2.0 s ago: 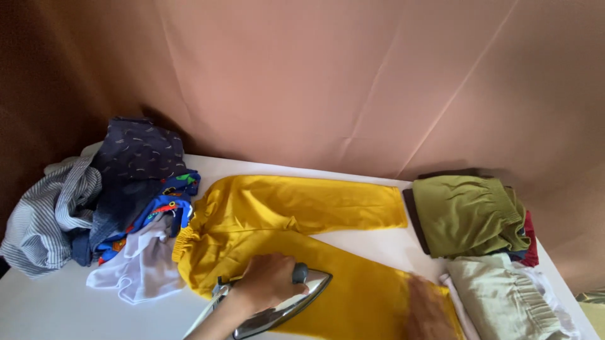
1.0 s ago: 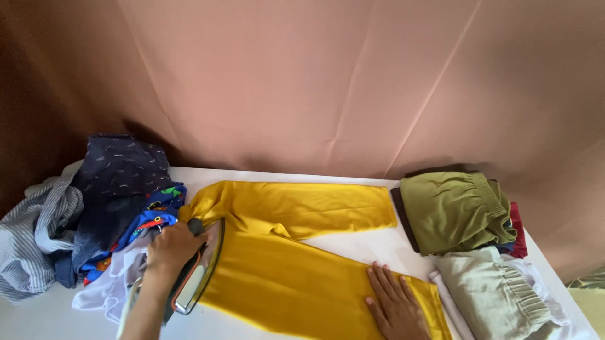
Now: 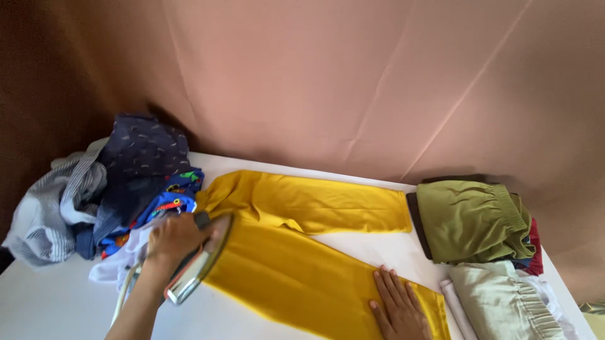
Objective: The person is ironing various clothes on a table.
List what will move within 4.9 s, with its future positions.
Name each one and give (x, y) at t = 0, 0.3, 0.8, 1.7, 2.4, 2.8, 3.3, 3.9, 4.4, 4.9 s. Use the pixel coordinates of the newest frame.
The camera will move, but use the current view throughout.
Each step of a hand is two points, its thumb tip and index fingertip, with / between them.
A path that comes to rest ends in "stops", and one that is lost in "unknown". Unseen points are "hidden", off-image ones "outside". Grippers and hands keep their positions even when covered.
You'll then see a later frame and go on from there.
chrome clothes iron with dark handle: (194, 259) (207, 278) (200, 266) (184, 273) (270, 236) (239, 217) (227, 252) (269, 243) (232, 261) (242, 257)
yellow pants: (306, 247) (306, 247) (306, 247) (306, 252) (314, 253) (311, 257) (309, 267) (326, 273) (311, 271) (317, 267)
left hand: (216, 233)/(192, 230) (229, 255)/(211, 245) (221, 238)/(200, 231) (203, 246)/(181, 238) (287, 216)/(271, 206) (252, 193)/(235, 189) (241, 224)/(230, 218) (284, 221)/(272, 216) (253, 231)/(238, 224) (261, 230)/(246, 221)
right hand: (373, 305)/(379, 274) (372, 305)/(378, 275) (372, 306)/(379, 276) (381, 256)/(395, 233) (378, 257)/(386, 233) (377, 261)/(388, 237) (384, 283)/(396, 256) (392, 291)/(406, 266) (389, 292)/(401, 266) (388, 288)/(400, 261)

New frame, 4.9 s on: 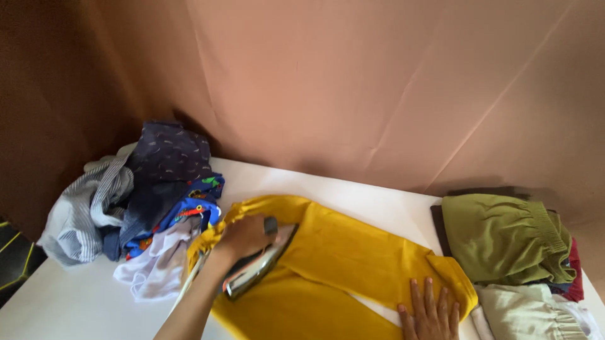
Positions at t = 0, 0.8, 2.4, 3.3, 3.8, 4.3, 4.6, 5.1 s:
chrome clothes iron with dark handle: (255, 259) (137, 286) (104, 277) stops
yellow pants: (329, 276) (318, 276) (314, 272) (316, 314) (317, 311) (318, 315) (330, 273) (319, 270)
left hand: (275, 234)/(261, 224) (133, 275)/(114, 286) (243, 208)/(245, 187) (196, 271)/(188, 263) (193, 272)/(203, 254) (264, 278)/(263, 248) (283, 243)/(277, 215) (237, 255)/(235, 235)
right hand: (402, 306)/(416, 278) (398, 304)/(410, 278) (442, 277)/(455, 253) unknown

